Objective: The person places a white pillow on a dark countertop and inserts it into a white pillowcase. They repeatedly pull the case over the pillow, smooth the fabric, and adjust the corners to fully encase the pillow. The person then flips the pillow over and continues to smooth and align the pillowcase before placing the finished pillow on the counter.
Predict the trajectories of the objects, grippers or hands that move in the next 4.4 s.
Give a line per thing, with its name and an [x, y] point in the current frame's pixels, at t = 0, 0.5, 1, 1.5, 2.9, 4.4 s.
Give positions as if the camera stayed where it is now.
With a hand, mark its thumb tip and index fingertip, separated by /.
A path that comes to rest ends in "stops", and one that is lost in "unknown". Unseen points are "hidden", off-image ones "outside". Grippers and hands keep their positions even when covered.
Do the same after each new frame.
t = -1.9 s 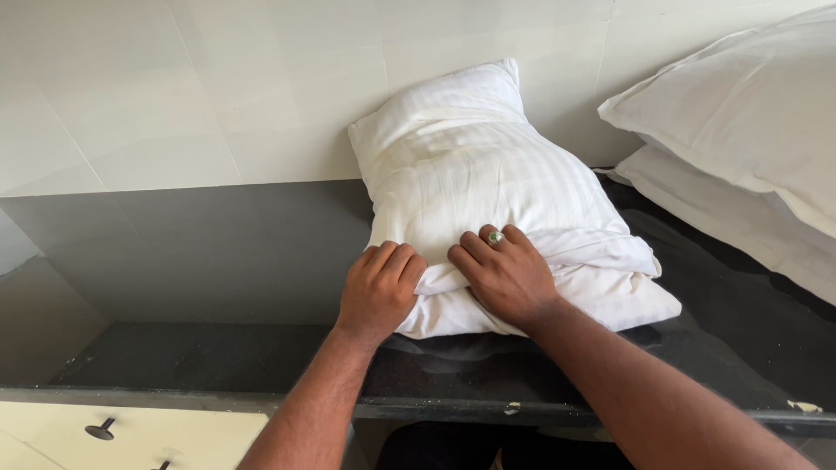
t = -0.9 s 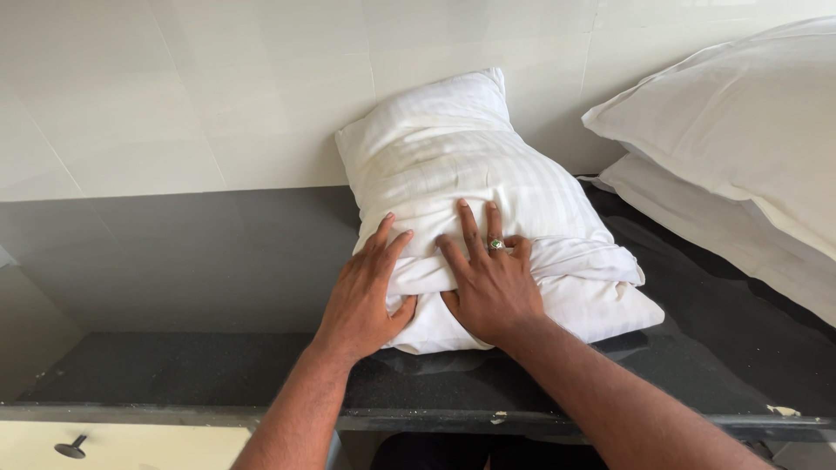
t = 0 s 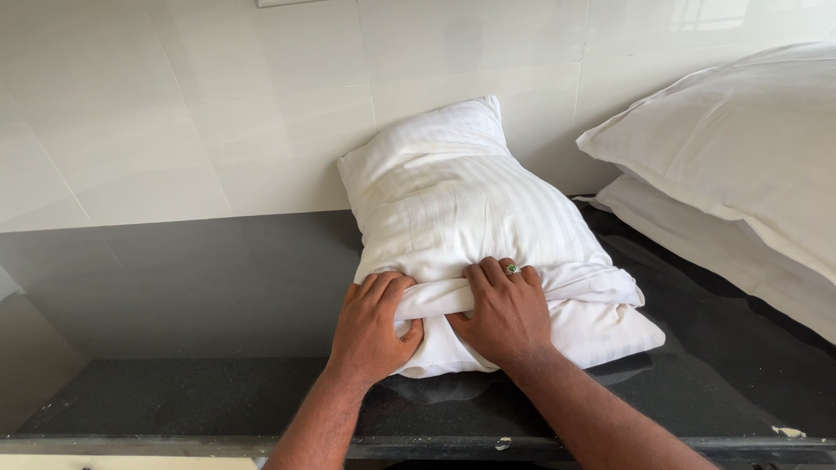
white pillowcase: [516, 307] [521, 306] [508, 296] [496, 310] [491, 325] [493, 327]
left hand: [416, 319]/[410, 284] [416, 323]/[409, 266] [441, 358]/[412, 260] [442, 356]/[407, 272] [411, 346]/[400, 311] [368, 366]/[377, 312]
right hand: [452, 314]/[474, 273] [449, 311]/[471, 240] [454, 310]/[466, 234] [561, 322]/[556, 261] [586, 330]/[576, 284] [615, 341]/[593, 287]

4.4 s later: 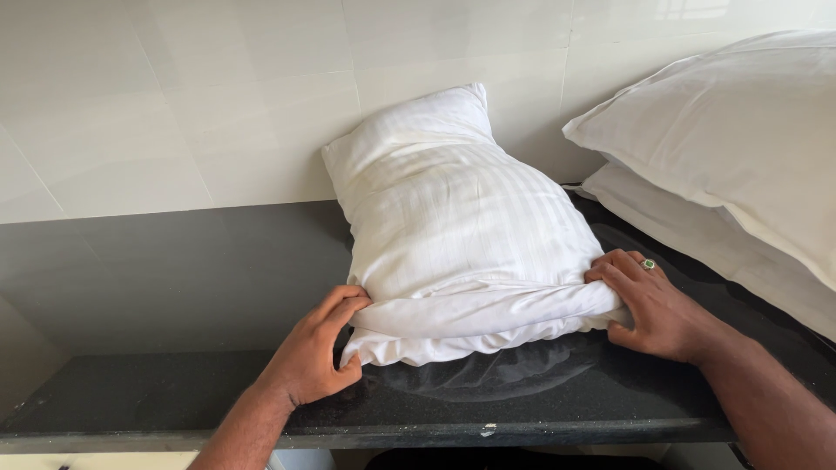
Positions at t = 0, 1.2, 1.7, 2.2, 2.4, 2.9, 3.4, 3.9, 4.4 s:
white striped pillow: [451, 205] [453, 206] [457, 207] [458, 212] [458, 216] [463, 217] [462, 214] [471, 215] [477, 218]
white pillowcase: [486, 317] [495, 293] [499, 304] [504, 328] [503, 338] [506, 335] [516, 331] [534, 311] [545, 339]
left hand: [359, 359]/[368, 304] [394, 321]/[376, 311] [396, 332]/[374, 315] [416, 378]/[412, 318] [437, 388]/[422, 326] [405, 338]/[392, 326] [422, 368]/[404, 322] [418, 344]/[393, 318] [415, 359]/[392, 331]
right hand: [608, 329]/[586, 275] [610, 286]/[628, 254] [601, 299]/[627, 265] [586, 338]/[583, 270] [599, 335]/[582, 287] [595, 325]/[589, 294] [603, 324]/[615, 268] [631, 268]/[684, 244] [666, 308]/[662, 279]

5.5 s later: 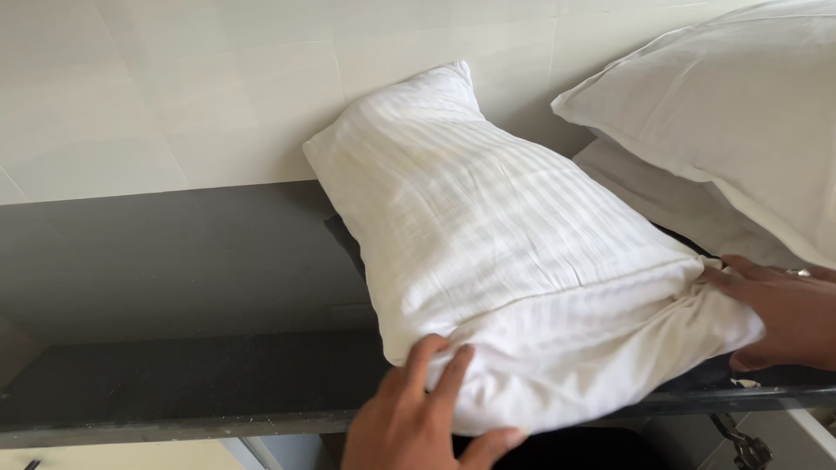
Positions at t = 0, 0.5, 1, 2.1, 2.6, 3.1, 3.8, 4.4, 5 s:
white striped pillow: [470, 215] [466, 218] [446, 224] [230, 244] [253, 237] [225, 259] [130, 284] [132, 290] [76, 321]
white pillowcase: [581, 352] [537, 358] [537, 358] [537, 358] [537, 358] [537, 358] [537, 358] [537, 358] hidden
left hand: [502, 432]/[458, 352] [413, 242]/[344, 224] [413, 236]/[364, 221] [186, 250]/[151, 247] [63, 271]/outside outside outside outside outside
right hand: [712, 344]/[700, 265] [570, 230]/[583, 183] [524, 233]/[538, 187] [345, 283]/[352, 224] [287, 281]/[334, 206] [273, 246]/[344, 212] [243, 242]/[252, 169] [187, 231]/[262, 182] [174, 243]/[164, 184]

